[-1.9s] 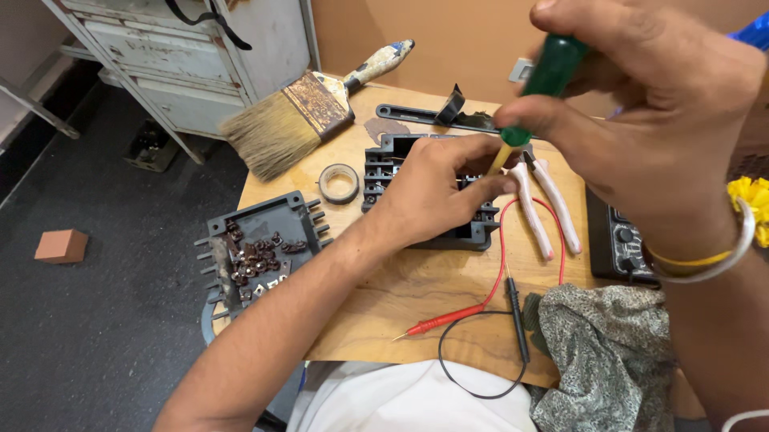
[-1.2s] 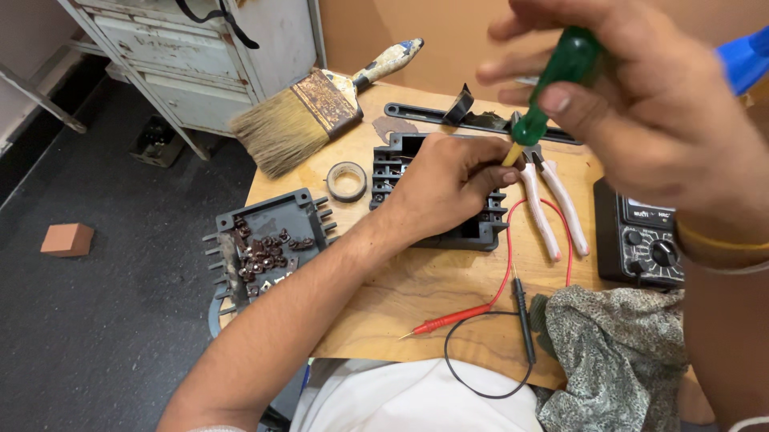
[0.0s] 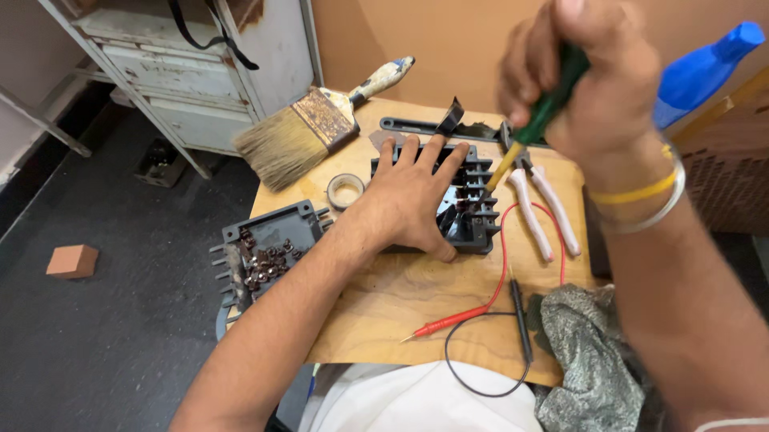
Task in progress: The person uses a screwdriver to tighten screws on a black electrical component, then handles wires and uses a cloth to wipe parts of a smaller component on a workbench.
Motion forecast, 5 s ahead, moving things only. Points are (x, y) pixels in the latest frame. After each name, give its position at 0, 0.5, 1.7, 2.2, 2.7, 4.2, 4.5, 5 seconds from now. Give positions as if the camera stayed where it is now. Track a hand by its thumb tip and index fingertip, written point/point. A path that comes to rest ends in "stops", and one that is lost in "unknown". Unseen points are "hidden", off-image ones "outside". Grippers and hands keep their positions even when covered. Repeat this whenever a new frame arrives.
green-handled screwdriver with yellow shaft: (535, 122) (520, 134) (518, 141) (519, 145) (519, 146) (573, 162) stops
black electrical component with coils: (433, 196) (432, 192) (432, 196) (431, 199) (431, 198) (443, 211) stops
left hand: (447, 261)/(460, 142) (446, 260)/(462, 134) (462, 220)/(462, 209) (457, 223)/(454, 212) (444, 220)/(441, 212) (444, 237)/(455, 199) (441, 238)/(463, 220) (445, 249)/(448, 227)
right hand: (590, 11)/(567, 79) outside/(568, 78) outside/(571, 67) outside/(577, 76) outside/(573, 84) (570, 229)/(566, 203) (568, 238)/(559, 210) (565, 234)/(557, 209)

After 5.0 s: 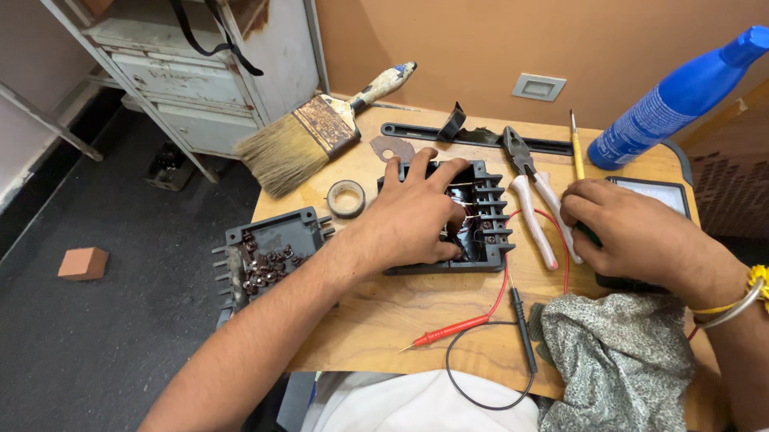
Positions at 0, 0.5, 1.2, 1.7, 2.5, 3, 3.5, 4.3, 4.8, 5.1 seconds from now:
black electrical component with coils: (442, 216) (444, 218) (455, 217) (457, 225) (442, 217) stops
grey patterned cloth: (615, 362) (615, 362) (615, 362) (615, 362) (615, 362) (615, 362) (615, 362) (642, 369) (600, 389) (606, 392)
small metal contact plate: hidden hidden hidden hidden hidden hidden (318, 268) (518, 296) (534, 288) (542, 284)
left hand: (447, 257)/(450, 235) (455, 235)/(455, 186) (422, 281)/(454, 177) (421, 289)/(447, 183) (267, 285)/(274, 276) (266, 310)/(283, 301) (312, 280)/(302, 276) (510, 309)/(503, 317) (561, 301)/(557, 284) (567, 321)/(574, 292)
right hand: (571, 241)/(562, 215) (588, 223)/(583, 197) (509, 282)/(524, 177) (512, 279)/(522, 190) (524, 268)/(523, 250) (526, 266)/(524, 253) (557, 263)/(562, 251) (678, 295)/(671, 282) (573, 281)/(553, 278) (598, 263)/(578, 287)

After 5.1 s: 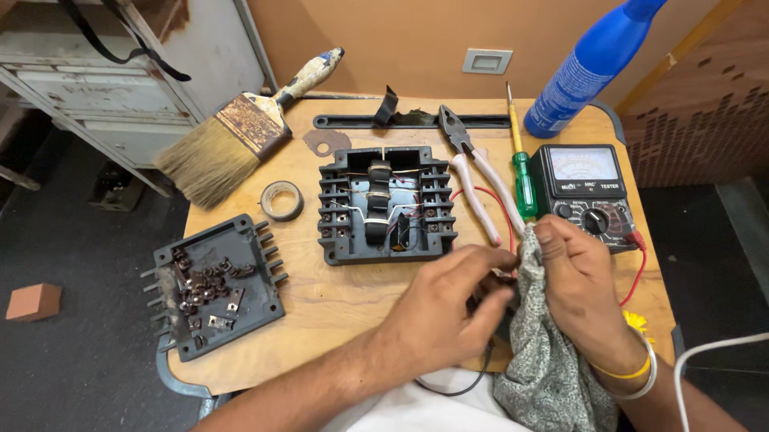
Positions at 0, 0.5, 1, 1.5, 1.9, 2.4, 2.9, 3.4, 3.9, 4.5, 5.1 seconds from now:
grey patterned cloth: (547, 360) (536, 353) (541, 357) (539, 351) (538, 349) (535, 349) (560, 348) (540, 356) (540, 356) (567, 339) (569, 291)
small metal contact plate: (477, 262) (492, 254) (496, 255) (499, 256) (498, 256) (496, 255) (465, 237) (465, 236) (445, 241) (444, 236) (449, 227)
dark green sandpaper piece: (486, 311) (486, 311) (486, 311) (486, 311) (486, 311) (486, 311) (486, 311) (486, 311) (486, 311) (493, 314) (506, 242)
left hand: (505, 296)/(509, 266) (481, 261)/(484, 250) (517, 284)/(511, 265) (514, 269)/(503, 249) (501, 267)/(497, 239) (493, 267)/(489, 252) (448, 232)/(444, 245) (445, 243)/(454, 231) (425, 238)/(434, 241) (420, 233)/(429, 233) (425, 222)/(430, 229)
right hand: (536, 232)/(522, 258) (513, 255)/(493, 233) (524, 239)/(516, 253) (514, 257)/(506, 239) (515, 243)/(513, 235) (514, 261)/(522, 255) (562, 247)/(568, 232) (487, 254)/(488, 237) (498, 313)/(512, 268) (503, 321)/(498, 287) (513, 243)/(510, 217)

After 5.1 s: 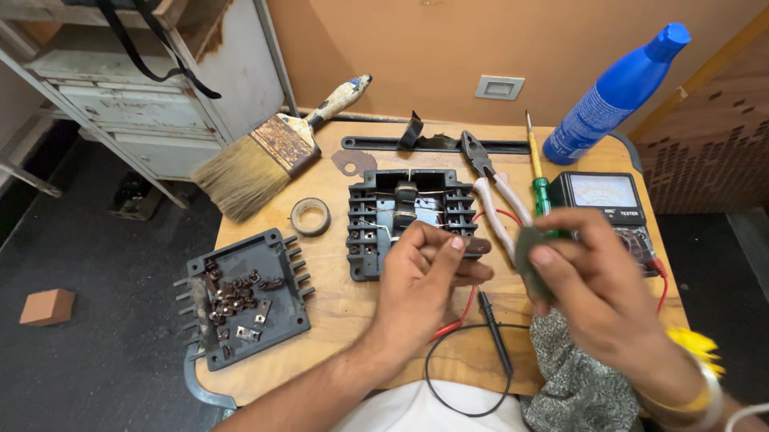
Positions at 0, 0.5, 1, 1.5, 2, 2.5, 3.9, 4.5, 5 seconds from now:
small metal contact plate: (477, 245) (480, 231) hidden hidden hidden (494, 243) hidden (490, 241) (493, 243)
dark green sandpaper piece: (533, 262) (492, 242) (489, 241) (492, 244) (496, 241) (511, 240) (501, 256) stops
left hand: (454, 240)/(458, 247) (473, 234)/(472, 240) (476, 228)/(476, 235) (478, 233)/(479, 239) (481, 232)/(482, 235) (485, 237)/(486, 240) (487, 243)/(487, 247) (486, 243)/(484, 248) (481, 246)/(481, 251)
right hand: (540, 262)/(535, 238) (505, 235)/(510, 226) (508, 234)/(513, 228) (514, 232)/(518, 227) (518, 233)/(518, 227) (522, 236)/(523, 232) (524, 255)/(528, 253) (520, 251)/(522, 250) (515, 252)/(517, 252)

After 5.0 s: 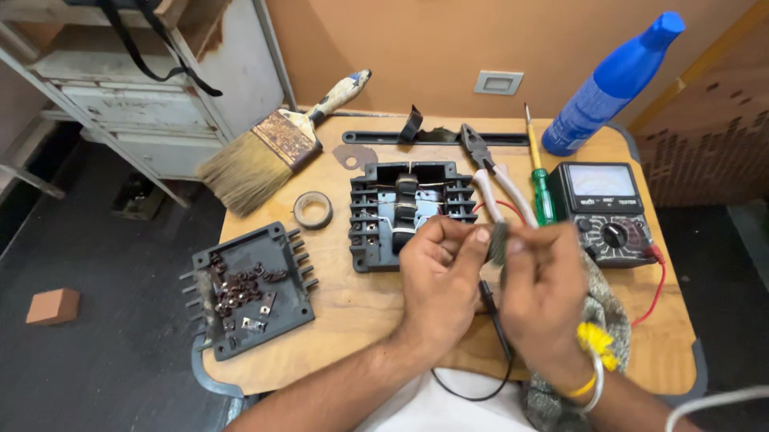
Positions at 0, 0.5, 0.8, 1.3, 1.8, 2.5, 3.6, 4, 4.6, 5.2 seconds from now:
small metal contact plate: (493, 232) (496, 234) (492, 232) hidden hidden (507, 238) (494, 235) (490, 232) (511, 251) (498, 228)
dark green sandpaper piece: (500, 242) (510, 238) (509, 236) (501, 241) (503, 244) (525, 236) (509, 244) (505, 239) (558, 249) (545, 236)
left hand: (481, 236)/(482, 241) (487, 238)/(488, 240) (482, 235)/(483, 239) (483, 228)/(482, 236) (491, 226)/(491, 232) (494, 234)/(491, 240) (483, 231)/(482, 238) (483, 234)/(484, 238) (492, 236)/(497, 245) (489, 236)/(499, 233)
right hand: (515, 242)/(517, 242) (524, 237)/(528, 236) (520, 241)/(523, 238) (519, 243)/(522, 241) (525, 243)/(528, 237) (533, 240)/(536, 235) (522, 239)/(523, 238) (518, 237)/(519, 233) (535, 257)/(529, 244) (545, 234)/(539, 227)

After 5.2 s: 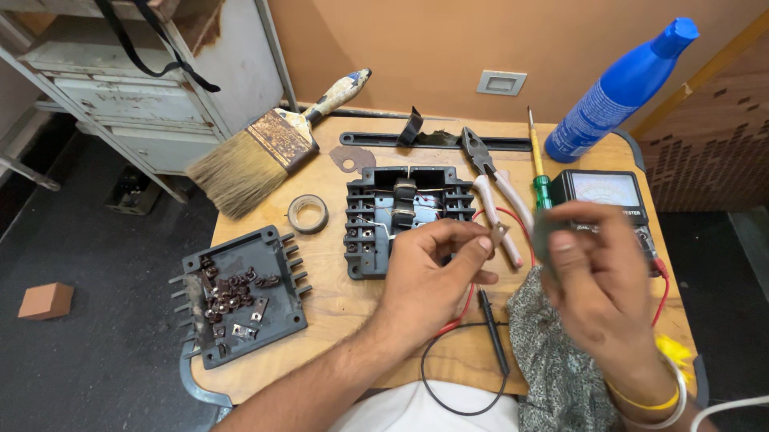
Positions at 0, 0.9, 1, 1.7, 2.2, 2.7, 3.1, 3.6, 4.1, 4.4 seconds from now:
small metal contact plate: (497, 234) (512, 265) hidden hidden hidden hidden hidden (519, 257) (518, 251) (504, 236)
dark green sandpaper piece: (546, 244) (524, 245) (523, 232) (509, 252) (512, 244) (511, 249) (522, 236) (550, 252) (536, 246) (549, 255)
left hand: (488, 242)/(498, 239) (506, 265)/(506, 272) (518, 267)/(517, 271) (500, 261)/(507, 257) (498, 249)/(506, 250) (493, 246)/(502, 249) (510, 267)/(511, 252) (496, 254)/(507, 245) (511, 262)/(516, 252) (499, 248)/(502, 245)
right hand: (546, 242)/(540, 234) (538, 245)/(543, 236) (536, 239)/(544, 234) (530, 248)/(535, 236) (531, 243)/(532, 234) (529, 245)/(532, 235) (542, 229)/(546, 220) (568, 245)/(554, 237) (539, 264)/(529, 272) (549, 253)/(543, 246)

